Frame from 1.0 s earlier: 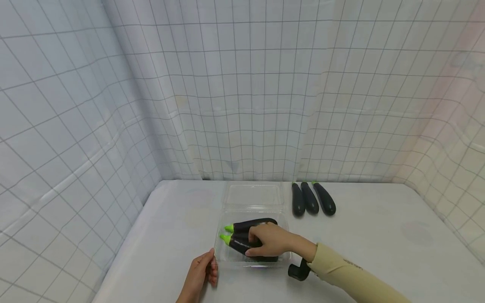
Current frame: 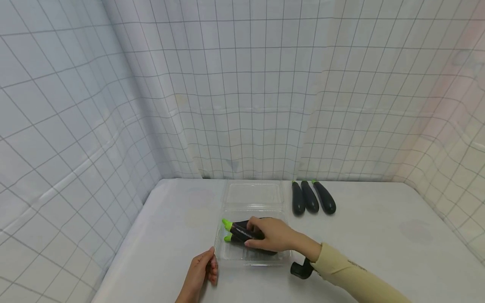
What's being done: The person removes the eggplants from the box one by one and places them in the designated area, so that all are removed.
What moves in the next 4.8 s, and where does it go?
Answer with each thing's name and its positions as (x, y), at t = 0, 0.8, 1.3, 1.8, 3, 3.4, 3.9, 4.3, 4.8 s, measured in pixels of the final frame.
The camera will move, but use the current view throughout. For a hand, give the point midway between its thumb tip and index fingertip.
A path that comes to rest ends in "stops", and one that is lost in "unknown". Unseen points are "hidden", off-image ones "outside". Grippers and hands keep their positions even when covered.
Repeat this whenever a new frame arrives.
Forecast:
dark eggplant with green stem: (249, 237) (258, 224) (271, 217) (288, 213) (308, 232) (310, 238) (311, 241) stops
right hand: (239, 236) (248, 225) (261, 215) (279, 210) (298, 223) (299, 231) stops

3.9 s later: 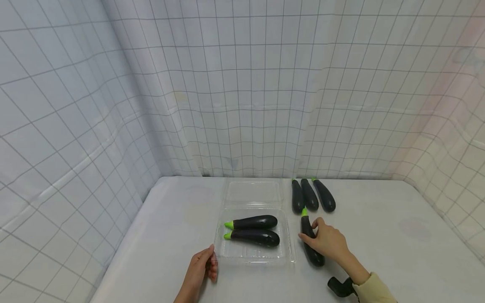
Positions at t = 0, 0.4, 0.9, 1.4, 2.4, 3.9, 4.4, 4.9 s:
right hand: (299, 233) (299, 233) (299, 231) (302, 233) (303, 233) (292, 216) (266, 214) (248, 228)

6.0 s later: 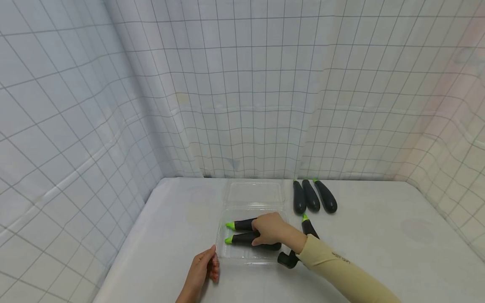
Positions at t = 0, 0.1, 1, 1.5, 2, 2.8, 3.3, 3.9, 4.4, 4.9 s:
dark eggplant with green stem: (253, 240) (253, 240) (253, 242) (254, 243) (251, 235) (249, 221) (252, 214) (270, 206) (296, 207) (320, 218)
right hand: (247, 239) (247, 239) (246, 241) (247, 242) (246, 235) (242, 222) (245, 215) (263, 205) (287, 205) (311, 214)

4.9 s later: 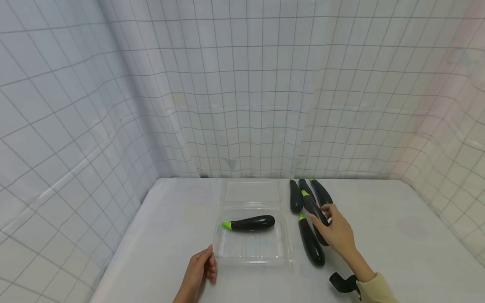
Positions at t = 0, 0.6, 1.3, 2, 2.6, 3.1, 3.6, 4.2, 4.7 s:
dark eggplant with green stem: (315, 216) (323, 228) stops
right hand: (308, 213) (314, 224) (314, 228) (316, 227) (289, 205) (251, 211) (239, 220) (241, 227) (241, 228)

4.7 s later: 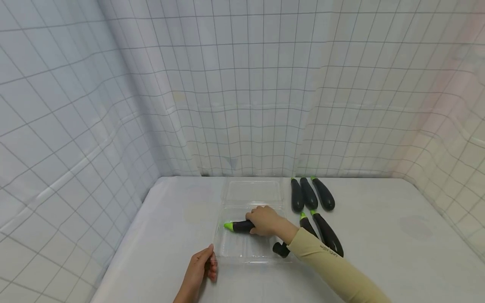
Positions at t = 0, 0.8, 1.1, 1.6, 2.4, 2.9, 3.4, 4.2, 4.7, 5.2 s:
dark eggplant with green stem: (250, 226) (248, 224) (249, 223) (247, 220) (246, 213) (253, 207) (269, 202) (312, 200) (333, 213) (341, 229)
right hand: (242, 227) (240, 225) (240, 223) (236, 220) (235, 214) (243, 207) (258, 202) (302, 201) (323, 208) (329, 223)

